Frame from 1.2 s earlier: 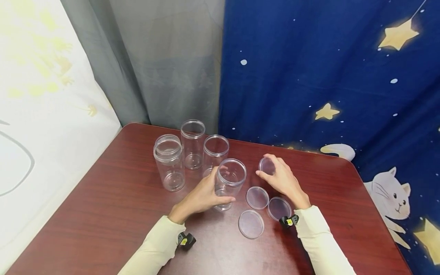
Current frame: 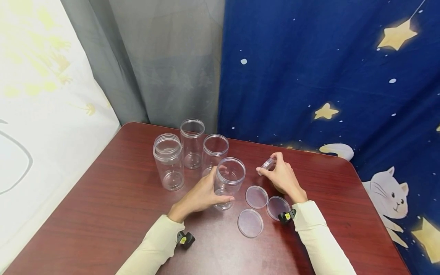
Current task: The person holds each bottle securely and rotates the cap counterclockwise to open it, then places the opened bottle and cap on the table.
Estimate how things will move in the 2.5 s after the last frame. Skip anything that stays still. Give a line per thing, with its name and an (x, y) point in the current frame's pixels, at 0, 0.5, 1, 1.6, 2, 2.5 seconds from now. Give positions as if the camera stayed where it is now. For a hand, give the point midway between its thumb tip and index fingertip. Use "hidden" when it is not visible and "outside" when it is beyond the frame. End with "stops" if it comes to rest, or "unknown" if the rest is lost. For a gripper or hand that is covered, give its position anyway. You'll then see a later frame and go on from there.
small clear plastic lid: (268, 163) (266, 165) (264, 166) (261, 170) stops
right hand: (261, 163) (260, 165) (260, 165) (259, 170) stops

